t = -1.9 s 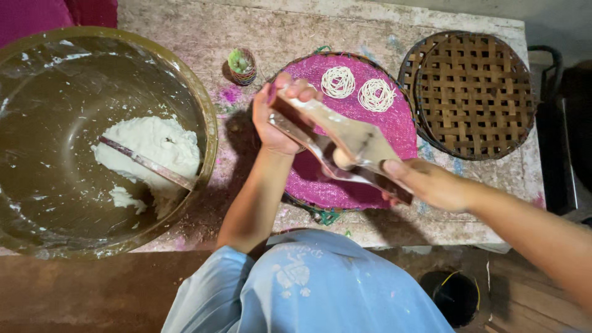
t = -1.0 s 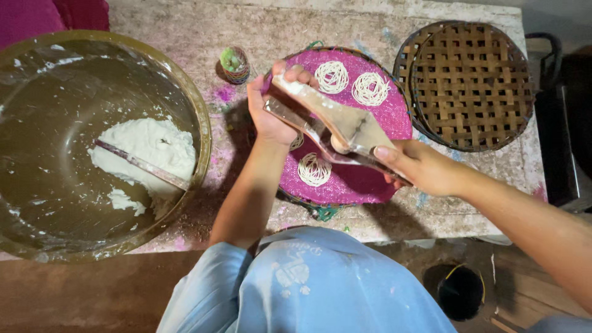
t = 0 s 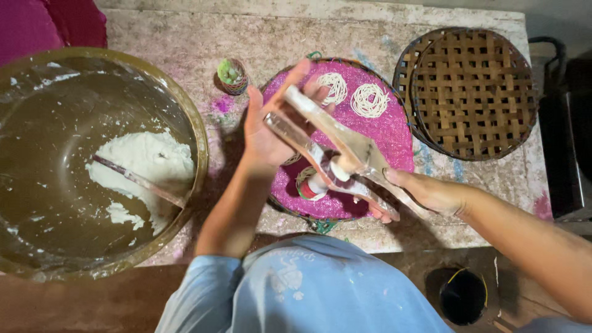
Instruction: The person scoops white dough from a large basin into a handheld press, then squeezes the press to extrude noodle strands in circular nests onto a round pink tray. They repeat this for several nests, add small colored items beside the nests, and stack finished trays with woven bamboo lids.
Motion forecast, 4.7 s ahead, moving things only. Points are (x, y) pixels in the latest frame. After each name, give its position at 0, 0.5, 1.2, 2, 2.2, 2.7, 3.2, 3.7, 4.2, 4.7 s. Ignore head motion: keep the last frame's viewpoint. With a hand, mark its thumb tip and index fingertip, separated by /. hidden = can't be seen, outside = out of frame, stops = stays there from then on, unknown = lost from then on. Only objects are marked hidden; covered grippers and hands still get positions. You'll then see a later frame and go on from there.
wooden noodle press: (342, 159) (335, 122) (343, 98) (376, 92) (379, 124) (388, 111) (393, 104) (396, 99) (378, 146) (366, 153)
left hand: (248, 90)/(302, 74) (249, 61)/(273, 78) (262, 45)/(288, 52) (315, 97)/(317, 81) (307, 54)/(343, 56) (323, 50)/(341, 68) (331, 43)/(350, 60) (360, 85)/(371, 94) (306, 79)/(339, 80) (290, 90)/(309, 111)
right hand: (390, 170)/(377, 205) (375, 133)/(380, 161) (382, 116)/(386, 136) (409, 122)/(399, 143) (420, 139)/(407, 168) (420, 130)/(425, 154) (426, 123)/(435, 148) (427, 126)/(427, 141) (420, 162)/(412, 188) (399, 164)/(391, 164)

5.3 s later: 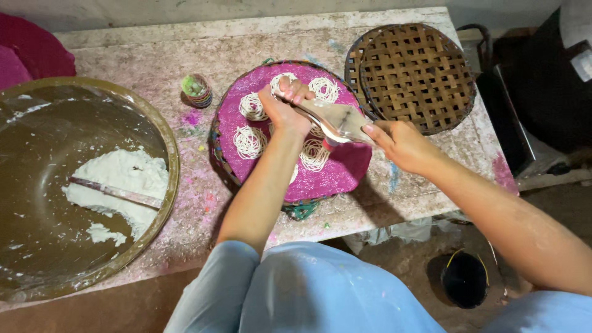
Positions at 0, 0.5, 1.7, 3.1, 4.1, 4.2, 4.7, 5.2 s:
wooden noodle press: (335, 123) (344, 118) (102, 314) (1, 222) (51, 204) (38, 203) (40, 202) (21, 178)
flat dough spatula: (117, 192) (117, 192) (117, 192) (144, 213) outside outside outside (28, 191)
left hand: (268, 77)/(285, 89) (311, 120)/(319, 126) (107, 292)/(127, 274) (37, 231)/(5, 214) (75, 216)/(71, 200) (65, 212)/(57, 191) (51, 204)/(30, 167) (27, 181)/outside
right hand: (368, 128)/(370, 136) (381, 135)/(374, 142) (149, 283)/(184, 256) (188, 209)/(185, 205) (73, 193)/(59, 186) (86, 187)/(70, 178) (50, 203)/(30, 195) (86, 198)/(57, 180)

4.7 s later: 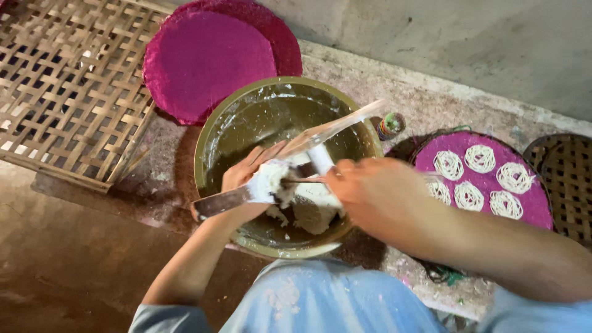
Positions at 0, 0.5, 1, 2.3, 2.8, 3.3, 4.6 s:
wooden noodle press: (273, 171) (266, 146) (267, 142) (265, 169) (256, 156) (268, 151) (448, 241)
flat dough spatula: (319, 180) (306, 169) (303, 173) (330, 177) (318, 173) (308, 173) (280, 200)
left hand: (278, 176)/(281, 143) (267, 150)/(248, 117) (267, 150)/(243, 114) (278, 183)/(283, 161) (274, 168)/(272, 138) (270, 163)/(251, 118) (423, 253)/(418, 236)
right hand: (348, 195)/(332, 180) (316, 187)/(307, 164) (308, 187)/(301, 164) (359, 195)/(352, 186) (337, 190)/(327, 171) (316, 188)/(305, 165) (538, 264)/outside

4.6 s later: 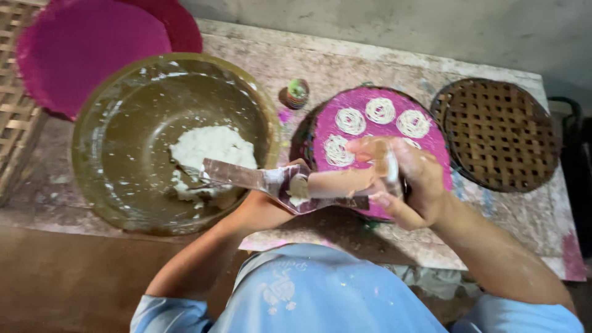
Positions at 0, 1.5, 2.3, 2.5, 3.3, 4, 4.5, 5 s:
wooden noodle press: (314, 185) (422, 168) (468, 170) (451, 180) (447, 187) (445, 176) (469, 167) (425, 192)
round tray with pink liner: (381, 148) (372, 152) (365, 152) (377, 149) stops
left hand: (314, 205)/(307, 189) (328, 173)/(308, 138) (299, 123)/(308, 114) (362, 134)/(360, 109) (392, 122)/(403, 124) (397, 118)/(417, 123) (403, 177)/(397, 153) (357, 125)/(385, 131)
right hand: (378, 188)/(390, 141) (446, 238)/(410, 200) (499, 219)/(452, 198) (507, 215)/(445, 208) (490, 207)/(473, 244) (486, 203)/(470, 223) (500, 209)/(474, 218) (464, 213)/(447, 246)

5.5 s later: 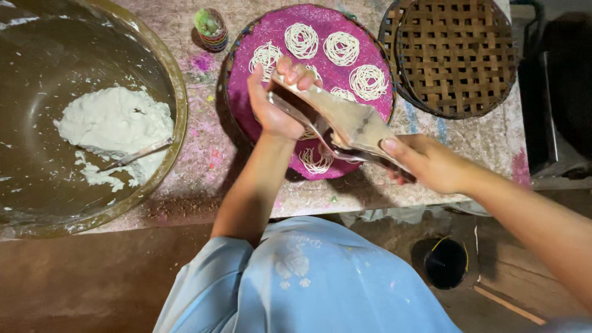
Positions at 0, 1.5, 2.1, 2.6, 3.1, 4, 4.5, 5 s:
wooden noodle press: (344, 128) (403, 89) (466, 98) (416, 156) (479, 122) (431, 115) (471, 107) (533, 157)
round pink mesh sheet: outside outside outside outside outside outside outside (307, 52)
left hand: (254, 65)/(280, 75) (101, 147)/(99, 136) outside (237, 164)/(232, 136) (11, 72)/(2, 56) outside outside (310, 112)/(337, 96)
right hand: (387, 143)/(389, 171) (409, 151)/(364, 137) (423, 139)/(427, 150) (401, 167)/(436, 174) (448, 156)/(433, 165) (427, 167)/(403, 149) (440, 162)/(418, 136) (496, 200)/(483, 167)

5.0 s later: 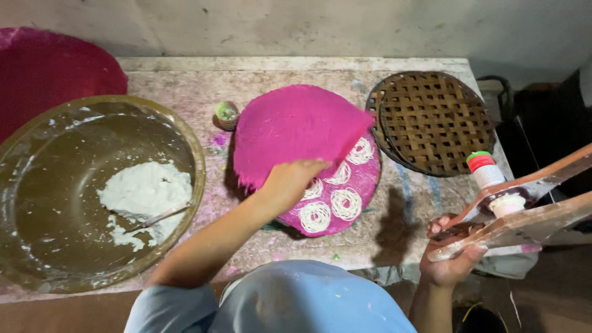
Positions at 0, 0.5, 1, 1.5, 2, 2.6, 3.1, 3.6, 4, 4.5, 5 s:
wooden noodle press: (511, 208) (502, 207) (311, 177) (296, 161) (294, 150) (311, 133) (277, 131) (270, 127) (284, 115) (295, 101) (161, 213)
round pink mesh sheet: (298, 131) (312, 162) (299, 160) stops
left hand: (307, 176)/(329, 162) (331, 223)/(340, 190) (227, 132)/(254, 136) (219, 126)/(239, 137) (219, 117)/(242, 122) (275, 183)/(264, 150) (192, 97)/(217, 110) (192, 95)/(217, 107) (214, 86)/(238, 84) (267, 132)/(262, 112) (225, 226)/(226, 206)
right hand: (486, 251)/(470, 220) (480, 251)/(463, 223) (349, 179)/(350, 213) (324, 168)/(337, 187) (331, 157)/(336, 166) (341, 149)/(342, 162) (308, 135)/(313, 147) (301, 129)/(313, 146) (315, 119)/(326, 136) (320, 109)/(330, 125) (223, 219)/(212, 173)

